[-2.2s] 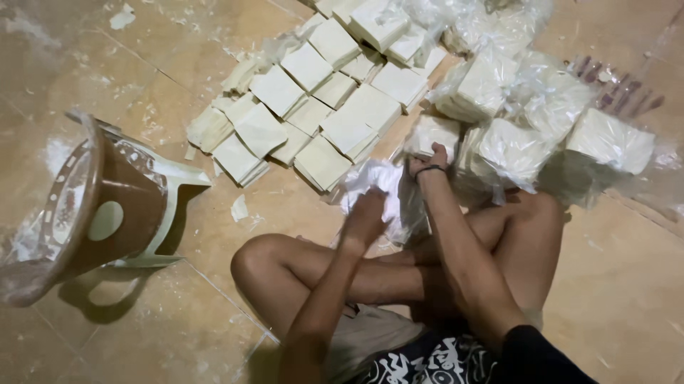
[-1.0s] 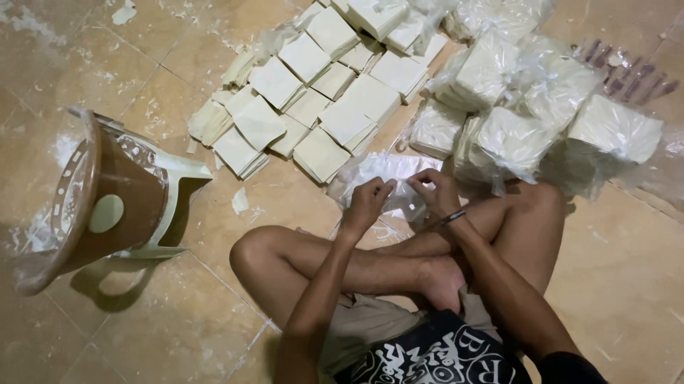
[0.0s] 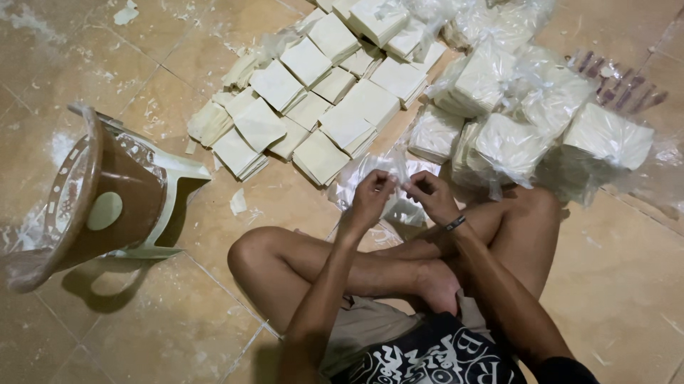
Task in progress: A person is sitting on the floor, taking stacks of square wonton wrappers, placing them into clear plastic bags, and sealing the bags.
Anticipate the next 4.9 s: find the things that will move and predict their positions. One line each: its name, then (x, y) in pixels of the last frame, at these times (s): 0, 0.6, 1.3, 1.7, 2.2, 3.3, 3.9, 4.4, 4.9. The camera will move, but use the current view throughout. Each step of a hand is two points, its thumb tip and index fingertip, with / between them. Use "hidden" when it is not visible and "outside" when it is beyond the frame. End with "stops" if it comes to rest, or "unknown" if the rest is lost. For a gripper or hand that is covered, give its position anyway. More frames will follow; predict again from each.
clear plastic bag: (393, 187) (388, 173) (370, 163) (372, 181) (397, 174) (412, 194) (408, 205) (405, 213) (417, 215)
left hand: (396, 178)/(393, 179) (348, 155)/(355, 156) (317, 167)/(328, 164) (422, 203)/(417, 199) (403, 198)/(387, 187) (405, 186)/(404, 202) (407, 189)/(401, 194) (403, 183)/(408, 192) (421, 197)/(416, 200)
right hand: (405, 184)/(408, 184) (431, 173)/(431, 180) (421, 159)/(413, 169) (405, 167)/(404, 168) (421, 144)/(423, 150) (422, 163)/(421, 183) (409, 176)/(404, 177) (407, 192)/(410, 204) (431, 179)/(427, 189)

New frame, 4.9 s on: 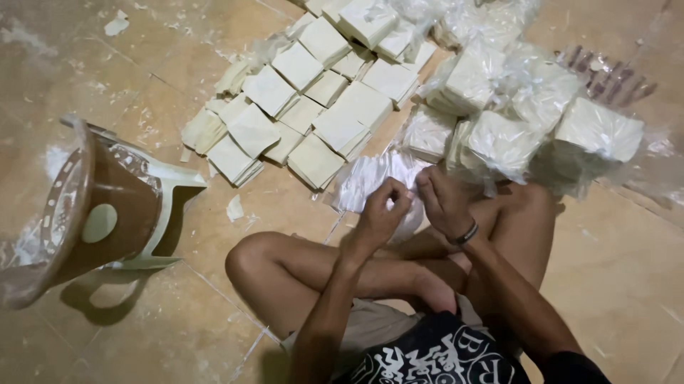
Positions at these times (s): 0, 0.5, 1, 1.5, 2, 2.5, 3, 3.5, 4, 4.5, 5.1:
clear plastic bag: (409, 213) (407, 210) (393, 232) (402, 213) (399, 210) (393, 188) (391, 193) (377, 184) (386, 195) (385, 175) (349, 202)
left hand: (413, 195)/(407, 198) (407, 200)/(395, 203) (406, 193)/(407, 192) (401, 185)/(402, 187) (398, 185)/(397, 192) (344, 170)/(349, 170) (382, 184)/(370, 181) (384, 189)/(346, 168) (372, 181)/(374, 179) (397, 200)/(377, 189) (340, 179)/(345, 185)
right hand: (422, 177)/(418, 187) (418, 181)/(418, 175) (413, 183)/(416, 180) (405, 190)/(414, 180) (408, 186)/(409, 183) (438, 164)/(438, 164) (403, 185)/(403, 171) (412, 162)/(405, 160) (393, 183)/(386, 176) (375, 191)/(384, 184) (356, 219)/(363, 222)

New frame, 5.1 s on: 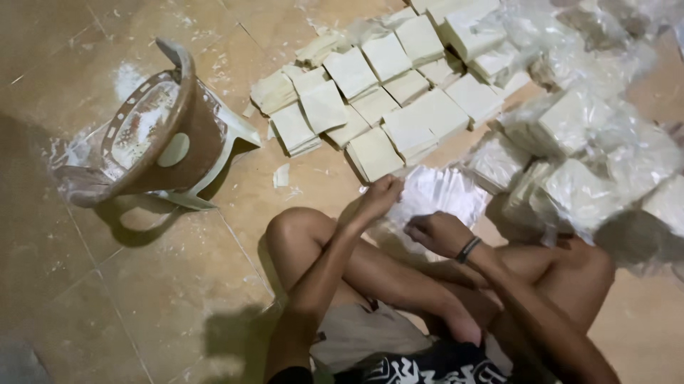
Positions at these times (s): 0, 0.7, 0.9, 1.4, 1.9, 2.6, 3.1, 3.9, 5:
clear plastic bag: (404, 208) (337, 159) (329, 159) (325, 153) (323, 151) (323, 147) (324, 150) (323, 152) (389, 180)
stack of square wonton wrappers: (324, 107) (324, 107) (324, 107) (324, 107) (324, 107) (315, 96) (319, 99) (310, 102) (454, 178)
left hand: (403, 183)/(404, 191) (314, 119)/(315, 124) (313, 116)/(319, 121) (310, 117)/(315, 119) (309, 114)/(313, 117) (306, 115)/(309, 116) (307, 114)/(311, 119) (300, 118)/(307, 118) (386, 178)/(385, 168)
right hand: (407, 227)/(411, 232) (329, 106)/(352, 105) (323, 111)/(352, 105) (319, 107)/(348, 105) (327, 107)/(347, 105) (313, 106)/(337, 98) (308, 107)/(328, 98) (310, 115)/(323, 97) (453, 168)/(456, 162)

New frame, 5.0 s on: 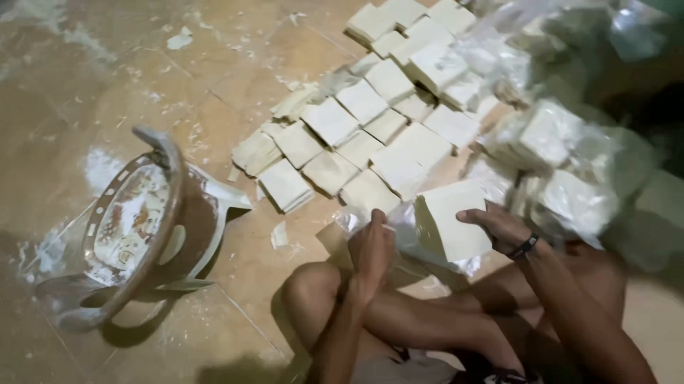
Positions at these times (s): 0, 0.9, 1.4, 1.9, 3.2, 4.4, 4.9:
clear plastic bag: (390, 235) (454, 280) (474, 296) (470, 291) (462, 234) (446, 249) (443, 263)
stack of square wonton wrappers: (453, 221) (491, 266) (480, 261) (474, 255) (470, 275) (478, 263) (461, 249)
left hand: (387, 233)/(383, 223) (468, 248)/(477, 244) (506, 254)/(453, 247) (499, 244)/(459, 232) (469, 267)/(490, 248) (476, 281)/(463, 264) (504, 277)/(485, 255)
right hand: (451, 213)/(450, 203) (490, 267)/(485, 236) (474, 241)/(458, 249) (481, 236)/(467, 237) (482, 266)/(458, 272) (472, 251)/(477, 249) (457, 273)/(464, 262)

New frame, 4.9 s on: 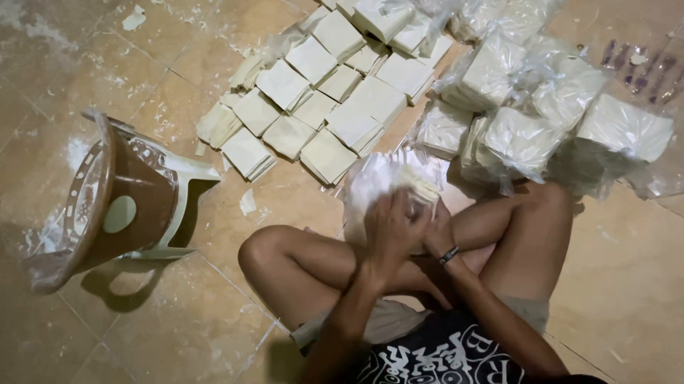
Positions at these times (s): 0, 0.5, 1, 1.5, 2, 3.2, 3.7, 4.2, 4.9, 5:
clear plastic bag: (374, 203) (389, 209) (425, 195) (436, 202) (416, 190) (416, 193) (417, 195) (405, 192) stops
stack of square wonton wrappers: (417, 192) (406, 210) (430, 197) (430, 186) (408, 179) (415, 182) (415, 184) (402, 184) (403, 183) (407, 180)
left hand: (431, 210)/(414, 191) (444, 202)/(442, 199) (417, 230)/(404, 229) (436, 267)/(426, 274) (420, 244)/(415, 249) (383, 179)/(392, 175) (386, 185)/(394, 181) (396, 192)/(401, 184) (403, 186)/(395, 183) (404, 185)/(401, 180)
right hand: (414, 215)/(420, 204) (403, 229)/(410, 208) (422, 190)/(433, 189) (435, 193)/(440, 178) (418, 166)/(404, 170) (427, 219)/(447, 202) (449, 210)/(456, 204) (425, 187)/(420, 170) (412, 192)/(415, 178) (415, 192)/(414, 188)

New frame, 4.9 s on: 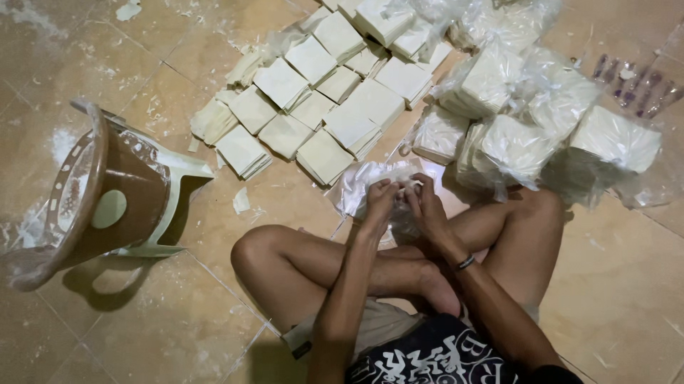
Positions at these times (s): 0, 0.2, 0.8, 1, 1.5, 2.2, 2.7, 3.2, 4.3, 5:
left hand: (396, 184)/(389, 181) (398, 184)/(395, 179) (411, 183)/(416, 185) (411, 181)/(416, 181) (404, 177)/(407, 181) (405, 177)/(406, 182) (404, 183)/(407, 184) (400, 180)/(403, 185) (409, 184)/(410, 189) (401, 189)/(396, 197)
right hand: (406, 190)/(409, 177) (408, 191)/(408, 187) (412, 186)/(420, 171) (411, 182)/(413, 179) (410, 184)/(410, 180) (410, 181)/(411, 179) (425, 179)/(424, 180) (407, 197)/(413, 193) (405, 191)/(408, 182) (408, 187)/(408, 186)

